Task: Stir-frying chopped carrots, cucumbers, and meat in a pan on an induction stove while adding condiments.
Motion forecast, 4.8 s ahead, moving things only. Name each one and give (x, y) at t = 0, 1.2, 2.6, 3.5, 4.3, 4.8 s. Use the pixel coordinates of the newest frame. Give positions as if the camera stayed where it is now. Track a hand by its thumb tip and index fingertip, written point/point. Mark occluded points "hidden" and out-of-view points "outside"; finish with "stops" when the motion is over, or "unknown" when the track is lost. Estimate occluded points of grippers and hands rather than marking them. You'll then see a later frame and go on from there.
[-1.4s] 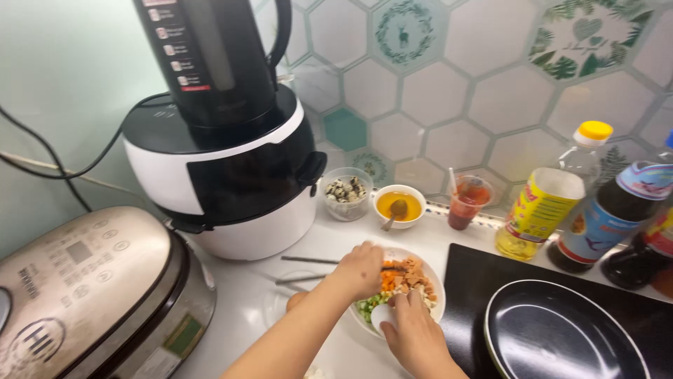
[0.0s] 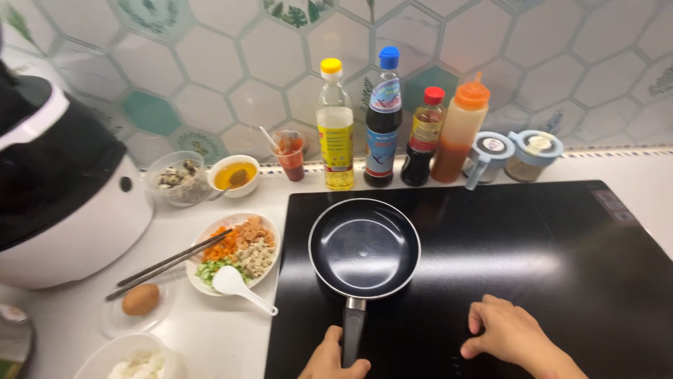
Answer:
black frying pan: (364, 248) (381, 257) stops
cooking oil bottle with yellow label: (335, 134) (335, 134) (335, 134) (335, 134) (377, 160) (480, 256)
yellow bottle cap: (331, 65) (331, 65) (331, 65) (331, 65) (342, 64) (404, 196)
left hand: (365, 363)/(346, 335) (343, 353)/(340, 330) (340, 341)/(340, 327) (315, 238)/(316, 222) (306, 88)/(291, 37) (410, 206)/(407, 190)
right hand: (464, 353)/(480, 333) (473, 360)/(483, 338) outside/(486, 349) (351, 171)/(371, 148) (370, 180)/(374, 118) (459, 279)/(464, 216)

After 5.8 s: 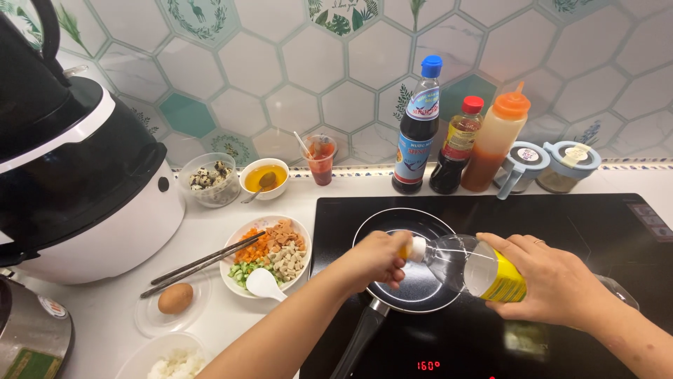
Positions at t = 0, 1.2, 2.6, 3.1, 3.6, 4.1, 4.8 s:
cooking oil bottle with yellow label: (503, 275) (507, 277) (492, 273) (483, 277) (474, 274) (468, 274) (531, 265)
yellow bottle cap: (404, 249) (359, 253) (358, 241) (354, 242) (351, 243) (364, 217) (426, 217)
left hand: (409, 236)/(405, 261) (366, 253)/(363, 254) (365, 242)/(362, 243) (360, 244)/(359, 244) (356, 245)/(354, 245) (366, 221)/(368, 219) (433, 232)/(429, 213)
right hand: (495, 304)/(480, 235) (503, 303)/(485, 237) (488, 302)/(480, 235) (483, 308)/(473, 240) (477, 302)/(468, 236) (454, 289)/(467, 229) (497, 301)/(482, 224)

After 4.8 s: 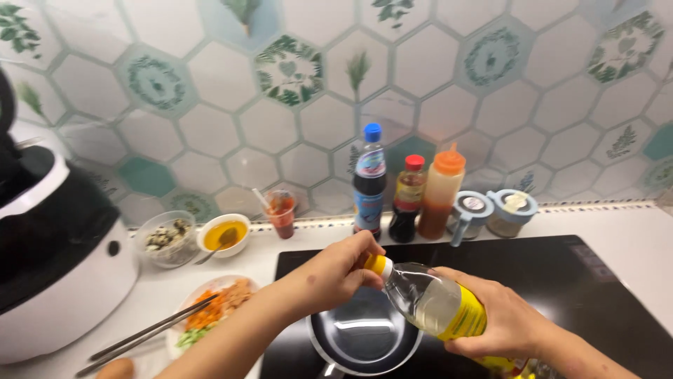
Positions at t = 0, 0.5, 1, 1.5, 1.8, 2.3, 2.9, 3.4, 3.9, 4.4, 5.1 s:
cooking oil bottle with yellow label: (454, 314) (549, 206) (535, 189) (567, 182) stops
yellow bottle cap: (375, 264) (544, 122) (562, 126) hidden hidden hidden hidden hidden hidden hidden hidden
pair of dark chopsticks: (149, 334) (149, 334) (149, 334) (149, 334) (149, 334) (153, 343) (193, 242) (386, 300) (324, 294) (305, 282) (430, 282)
white plastic rice spoon: (196, 366) (196, 366) (196, 366) (196, 366) (196, 366) (196, 366) (196, 366) (196, 366) (227, 338) (171, 369) outside
white plate of chopped vegetables and meat: (216, 316) (216, 316) (216, 316) (216, 316) (216, 316) (216, 316) (216, 316) (216, 316) (216, 316) (216, 316) (239, 318)
diced orange carrots: (204, 312) (204, 312) (204, 312) (204, 312) (204, 312) (204, 312) (204, 312) (204, 312) (204, 312) (204, 312) (219, 308)
left hand: (381, 279)/(378, 261) (521, 213)/(498, 181) (507, 233)/(500, 227) (315, 318)/(333, 313) outside/(288, 366) (194, 329)/(196, 310) (227, 274)/(228, 248) (325, 301)/(312, 312) (261, 368)/(250, 347) outside (215, 339)/(201, 319)
right hand: (447, 344)/(430, 266) (532, 212)/(553, 177) (524, 188)/(556, 173) (497, 225)/(499, 212) (406, 253)/(403, 243) (384, 296)/(382, 286) (389, 298)/(384, 285) (406, 258)/(378, 263) (360, 247)/(337, 261) (347, 244)/(328, 258) (444, 259)/(435, 267)

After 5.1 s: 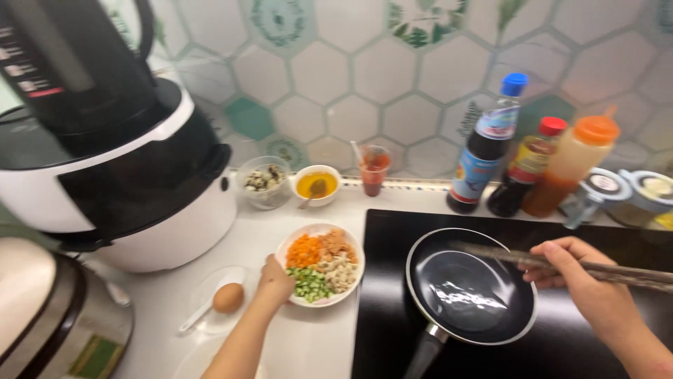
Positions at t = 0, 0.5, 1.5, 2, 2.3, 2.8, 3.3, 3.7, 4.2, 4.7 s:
pair of dark chopsticks: (568, 266) (574, 290) (587, 281) (582, 282) (576, 283) (583, 297) (595, 303) (592, 300) (565, 305) (554, 310)
left hand: (289, 279)/(278, 258) (392, 333)/(374, 310) (428, 372)/(412, 369) outside/(411, 372) (418, 377)/(408, 369) (417, 369)/(400, 360) (420, 353)/(401, 346) (414, 361)/(396, 355) (404, 373)/(398, 337) outside/(391, 353)
right hand: (553, 247)/(537, 253) (558, 273)/(541, 274) (574, 263)/(551, 266) (566, 262)/(544, 265) (562, 264)/(540, 268) (572, 278)/(554, 285) (585, 281)/(558, 284) (601, 274)/(560, 282) (555, 289)/(536, 291) (535, 298)/(527, 297)

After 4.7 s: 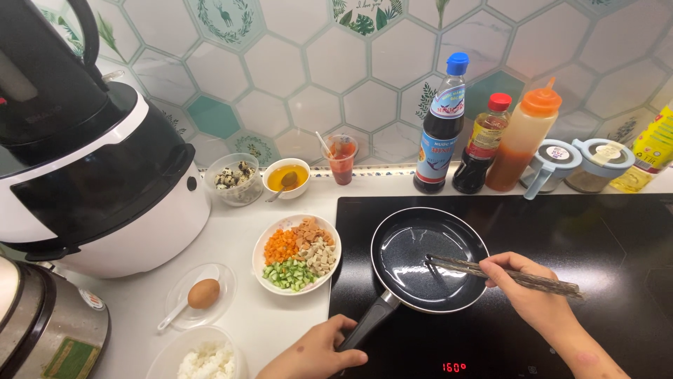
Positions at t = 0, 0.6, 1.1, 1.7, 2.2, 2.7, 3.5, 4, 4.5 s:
pair of dark chopsticks: (504, 275) (507, 272) (508, 271) (518, 268) (524, 265) (555, 251) (501, 212) (443, 190) (468, 201)
white plate of chopped vegetables and meat: (297, 254) (297, 254) (294, 254) (295, 255) (301, 252) (357, 246) (352, 259) (369, 231) (401, 234)
diced orange carrots: (281, 245) (281, 245) (279, 245) (278, 246) (282, 243) (335, 227) (333, 235) (340, 228) (373, 242)
left hand: (362, 360)/(357, 331) (381, 356)/(376, 329) (276, 288)/(258, 294) (270, 286)/(264, 275) (275, 282)/(264, 276) (318, 260)/(313, 256) (300, 273)/(316, 272) (353, 276)/(338, 257) (321, 229)/(360, 237)
right hand: (486, 266)/(481, 266) (486, 263)/(482, 259) (486, 260)/(485, 260) (504, 254)/(492, 258) (512, 248)/(496, 251) (542, 230)/(523, 237) (477, 192)/(478, 220) (419, 199)/(425, 195) (435, 195)/(428, 200)

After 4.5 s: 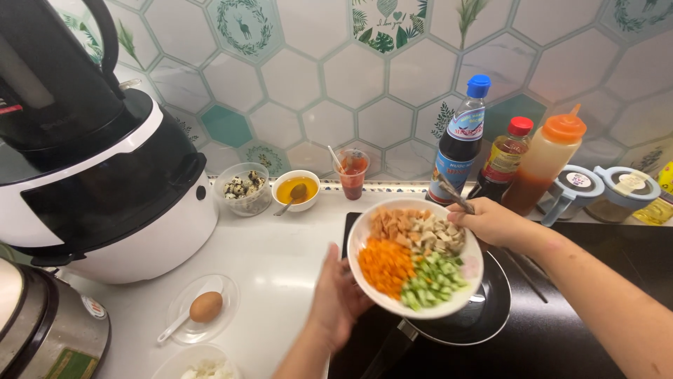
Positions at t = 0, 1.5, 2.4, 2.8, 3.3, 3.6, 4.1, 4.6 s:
pair of dark chopsticks: (484, 224) (430, 322) (355, 251) (367, 253) (366, 251) (367, 247) (357, 240) (358, 241)
white plate of chopped vegetables and meat: (414, 258) (405, 237) (394, 231) (419, 230) (419, 227) (408, 224) (393, 221) (394, 222)
diced orange carrots: (386, 264) (406, 260) (396, 253) (415, 250) (414, 243) (425, 243) (440, 258) (448, 306)
left hand: (331, 246)/(371, 256) (340, 235)/(375, 233) (338, 223)/(366, 228) (363, 230)/(392, 228) (363, 227)/(393, 226) (356, 221)/(383, 220) (344, 210)/(371, 219) (344, 212)/(371, 220)
right hand: (449, 216)/(442, 220) (400, 306)/(399, 287) (489, 250)/(497, 235) (386, 267)/(427, 219) (397, 255)/(421, 211) (412, 253)/(419, 223) (429, 253)/(426, 243) (406, 243)/(404, 231)

